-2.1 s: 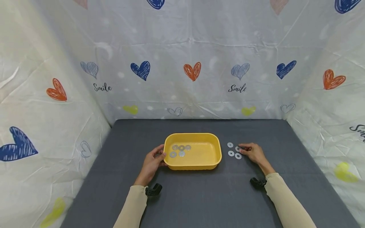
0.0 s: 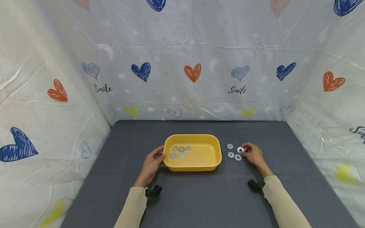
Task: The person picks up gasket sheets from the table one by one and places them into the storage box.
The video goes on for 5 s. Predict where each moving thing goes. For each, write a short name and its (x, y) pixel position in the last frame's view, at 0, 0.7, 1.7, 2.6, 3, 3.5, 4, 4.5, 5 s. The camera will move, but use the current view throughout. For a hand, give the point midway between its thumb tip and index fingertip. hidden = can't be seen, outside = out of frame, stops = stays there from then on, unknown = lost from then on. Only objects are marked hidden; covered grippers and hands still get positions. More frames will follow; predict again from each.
silver metal washer: (241, 150) (244, 147) (239, 146) (229, 149) (223, 148) (213, 146) (206, 144) (196, 144) (191, 146)
right hand: (229, 149) (233, 145) (228, 143) (218, 146) (213, 145) (204, 144) (196, 142) (187, 142) (181, 144)

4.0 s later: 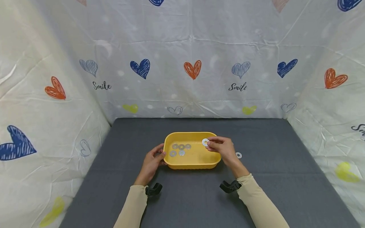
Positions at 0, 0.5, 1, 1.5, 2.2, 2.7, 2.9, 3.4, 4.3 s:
silver metal washer: (206, 142) (196, 142) (191, 144) (188, 150) stops
right hand: (196, 140) (187, 140) (181, 142) (179, 148) (181, 145) (186, 139) (191, 137) (205, 137) (225, 141)

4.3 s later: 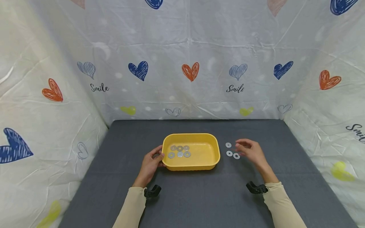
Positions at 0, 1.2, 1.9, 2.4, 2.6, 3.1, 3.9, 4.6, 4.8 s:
silver metal washer: (237, 156) (237, 156) (236, 156) (236, 156) (237, 156) (237, 156) (238, 156) (233, 150) (231, 149)
right hand: (223, 142) (226, 151) (225, 153) (225, 154) (225, 154) (226, 154) (227, 154) (221, 147) (219, 147)

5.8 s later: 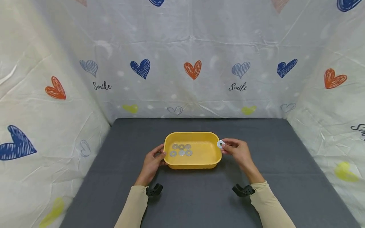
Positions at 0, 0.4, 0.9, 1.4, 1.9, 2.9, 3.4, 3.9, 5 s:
silver metal washer: (221, 144) (214, 144) (205, 144) (196, 146) (186, 148) (177, 157) (177, 160) stops
right hand: (210, 142) (204, 142) (195, 141) (186, 143) (177, 145) (168, 153) (168, 155) (169, 148) (185, 144)

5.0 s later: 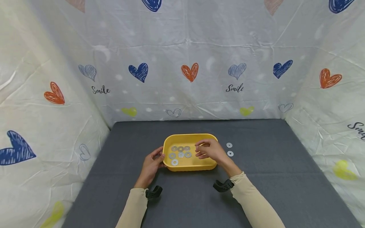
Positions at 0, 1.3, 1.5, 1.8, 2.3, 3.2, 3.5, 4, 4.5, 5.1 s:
right hand: (184, 146) (214, 143) (218, 143) (221, 142) (220, 140) (217, 142) (217, 143) (218, 144) (219, 144) (222, 141)

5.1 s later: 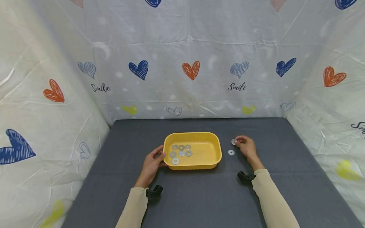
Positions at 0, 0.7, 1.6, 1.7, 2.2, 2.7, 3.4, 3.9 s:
silver metal washer: (234, 142) (235, 140) (222, 142) (220, 142) (210, 142) (199, 145) (189, 150) (185, 155)
right hand: (223, 139) (223, 138) (211, 139) (209, 139) (200, 139) (188, 142) (180, 147) (175, 151)

